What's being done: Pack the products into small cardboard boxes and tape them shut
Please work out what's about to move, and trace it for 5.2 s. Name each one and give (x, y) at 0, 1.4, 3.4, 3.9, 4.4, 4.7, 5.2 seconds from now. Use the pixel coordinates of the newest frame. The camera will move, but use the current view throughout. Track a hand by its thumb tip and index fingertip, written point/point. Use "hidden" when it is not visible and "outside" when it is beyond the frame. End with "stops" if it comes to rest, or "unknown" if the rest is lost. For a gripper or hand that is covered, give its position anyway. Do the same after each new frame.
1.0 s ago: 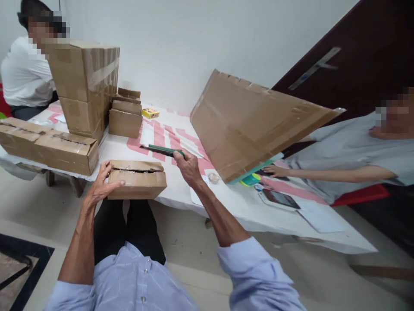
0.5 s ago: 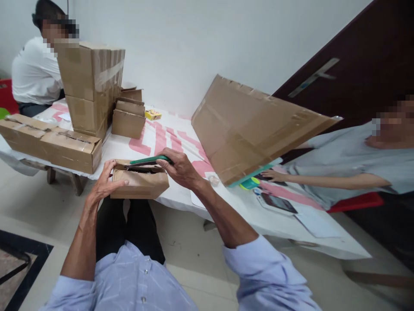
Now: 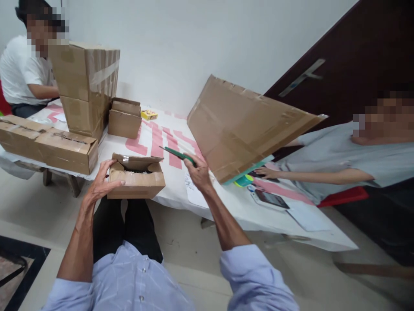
small cardboard box: (135, 178) (136, 180) hidden hidden (131, 171) stops
green utility knife: (180, 155) hidden (165, 171) stops
crumpled ball of clear tape: (209, 177) (209, 177) (214, 168) (215, 169) (222, 182) stops
right hand: (184, 160)/(180, 157) (125, 157)/(127, 163) (212, 171)/(209, 172) (220, 167)/(214, 169) (228, 180)/(224, 182) (222, 184)/(218, 186) (214, 187)/(213, 185)

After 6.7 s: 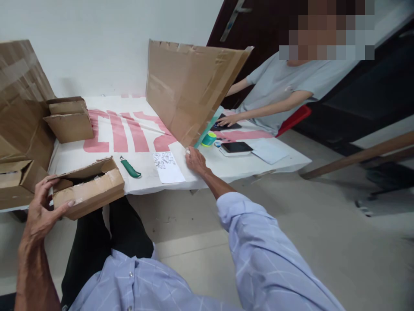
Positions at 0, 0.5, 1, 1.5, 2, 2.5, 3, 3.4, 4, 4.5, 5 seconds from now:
crumpled ball of clear tape: (188, 153) (187, 153) (164, 156) (116, 202) (109, 225) (108, 238) (112, 239) (112, 259) (98, 251) (93, 258) (90, 264)
left hand: (73, 198)/(62, 183) (72, 197)/(61, 181) (78, 190)/(65, 173) (95, 206)/(86, 186) (111, 237)/(113, 217) (112, 252)/(112, 219) (108, 240)/(114, 223) (109, 246)/(121, 234) (94, 258)/(112, 233) (79, 243)/(110, 236) (74, 245)/(103, 250)
right hand: (187, 155)/(186, 150) (186, 146)/(185, 147) (169, 151)/(162, 149) (118, 207)/(114, 192) (105, 236)/(107, 214) (105, 255)/(108, 225) (108, 244)/(109, 230) (102, 253)/(105, 251) (109, 239)/(101, 236) (97, 253)/(96, 237) (95, 258)/(94, 241)

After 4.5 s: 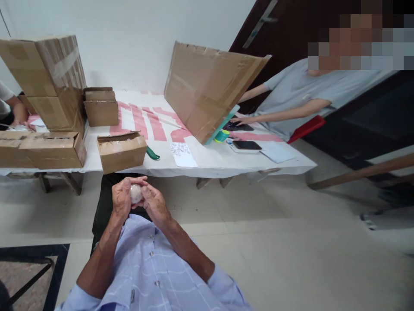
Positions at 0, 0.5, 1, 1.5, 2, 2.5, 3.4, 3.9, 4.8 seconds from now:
crumpled ball of clear tape: (135, 194) (135, 194) (143, 191) (139, 191) (137, 192) (143, 190) (141, 192) (148, 188) (151, 181)
left hand: (130, 178)/(146, 183) (129, 176)/(144, 187) (138, 184)/(155, 178) (134, 181)/(144, 174) (142, 183)/(149, 186) (151, 190)/(152, 184) (139, 175)/(145, 187) (136, 166)/(148, 182) (147, 169)/(151, 174)
right hand: (141, 188)/(133, 186) (141, 188)/(132, 186) (146, 183)/(138, 185) (137, 192)/(132, 188) (137, 194)/(130, 192) (146, 192)/(137, 183) (140, 194)/(137, 190) (153, 191)/(147, 183) (152, 185)/(150, 186)

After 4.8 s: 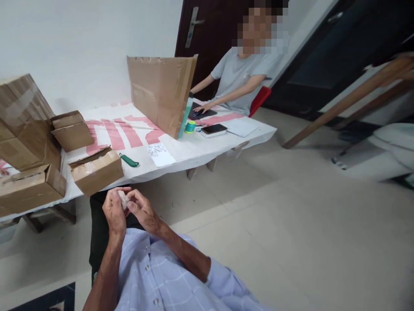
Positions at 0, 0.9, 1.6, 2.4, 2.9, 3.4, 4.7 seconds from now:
small cardboard box: (97, 171) (100, 174) (100, 175) (103, 175) (104, 176) (106, 174) (107, 172)
crumpled ball of clear tape: (123, 200) (171, 146) stops
green canister: hidden hidden hidden (101, 173) (102, 178) (103, 176) (90, 146)
left hand: (117, 189)/(126, 190) (78, 174)/(71, 170) (81, 175)/(77, 181) (94, 191)/(78, 167) (94, 191)/(78, 168) (95, 192)/(81, 167) (92, 179)/(77, 158)
right hand: (125, 203)/(128, 203) (175, 139)/(175, 145) (110, 166)/(111, 164) (116, 180)/(117, 182) (110, 180)/(102, 176) (108, 180)/(101, 175) (94, 145)/(87, 135)

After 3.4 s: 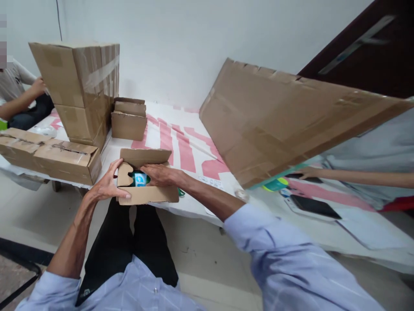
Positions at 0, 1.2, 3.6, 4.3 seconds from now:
small cardboard box: (146, 180) (149, 179) (146, 189) (146, 189)
green canister: (140, 179) (157, 148) (135, 140) (141, 135)
left hand: (129, 198)/(124, 158) (131, 181)/(125, 146) (137, 161)/(122, 133) (144, 161)/(132, 122)
right hand: (144, 187)/(138, 175) (165, 151)/(156, 131) (150, 148)/(134, 141) (152, 143)/(141, 126)

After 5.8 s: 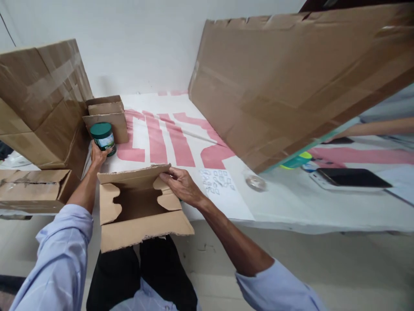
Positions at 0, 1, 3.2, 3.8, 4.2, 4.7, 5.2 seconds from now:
small cardboard box: (141, 207) (131, 204) (98, 160) (104, 143) (107, 133) (107, 138) (107, 138)
green canister: (103, 139) (103, 115) stops
small cardboard box: (42, 190) (42, 190) (42, 190) (42, 190) (42, 190) (52, 193) (86, 189)
left hand: (113, 148)/(98, 139) (106, 228)/(101, 200) (109, 188)/(103, 181) (114, 156)/(109, 161) (121, 142)/(118, 140) (59, 191)/(51, 181) (89, 200)/(86, 190)
right hand: (158, 175)/(152, 174) (173, 217)/(157, 188) (111, 175)/(124, 147) (130, 181)/(128, 169) (131, 180)/(129, 173) (132, 184)/(127, 179) (117, 191)/(118, 181)

